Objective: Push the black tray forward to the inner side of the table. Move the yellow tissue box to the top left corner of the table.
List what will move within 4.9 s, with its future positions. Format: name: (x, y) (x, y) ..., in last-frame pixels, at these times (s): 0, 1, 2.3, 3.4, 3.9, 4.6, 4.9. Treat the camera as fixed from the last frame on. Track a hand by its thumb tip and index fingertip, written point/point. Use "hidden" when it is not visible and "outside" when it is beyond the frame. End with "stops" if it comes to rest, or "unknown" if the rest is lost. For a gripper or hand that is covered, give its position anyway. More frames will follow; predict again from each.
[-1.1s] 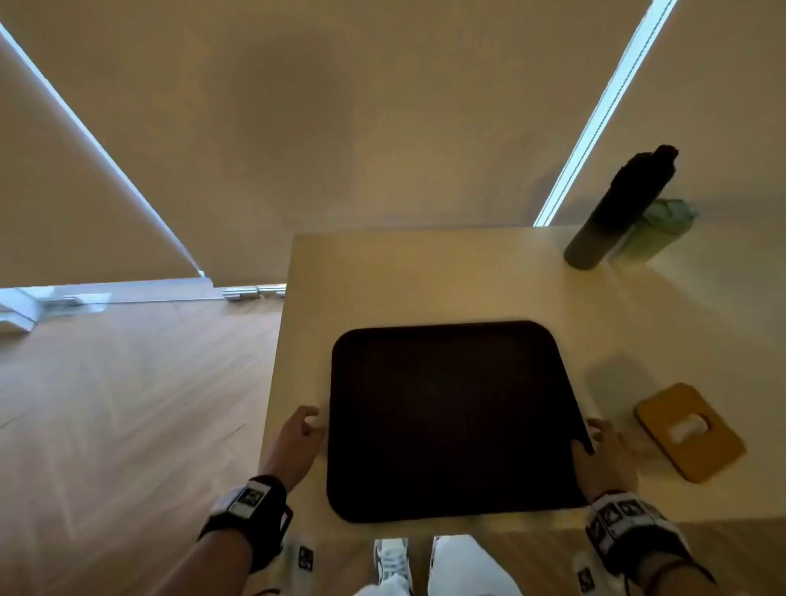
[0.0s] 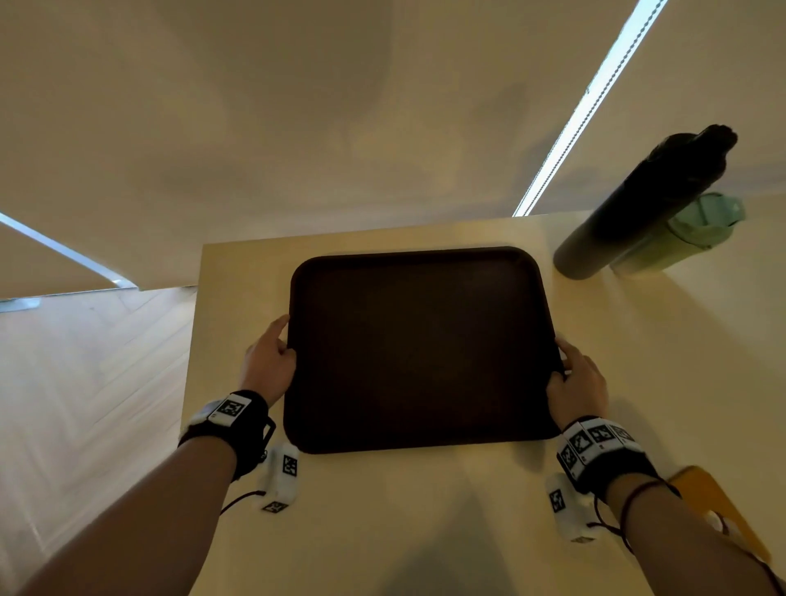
black tray: (420, 347) (428, 306) stops
yellow tissue box: (716, 519) (716, 519) (696, 537) (270, 310) (227, 271) (219, 262) (217, 262)
left hand: (288, 351)/(293, 312) (304, 315)/(305, 280) (649, 508)/(639, 479) (214, 309)/(233, 297) (176, 273)/(194, 264) (187, 282)/(191, 292) (174, 274)/(174, 268)
right hand: (560, 375)/(556, 340) (564, 328)/(561, 295) (751, 572)/(748, 558) (308, 312)/(319, 301) (256, 272)/(273, 261) (260, 248)/(269, 229) (265, 256)/(275, 248)

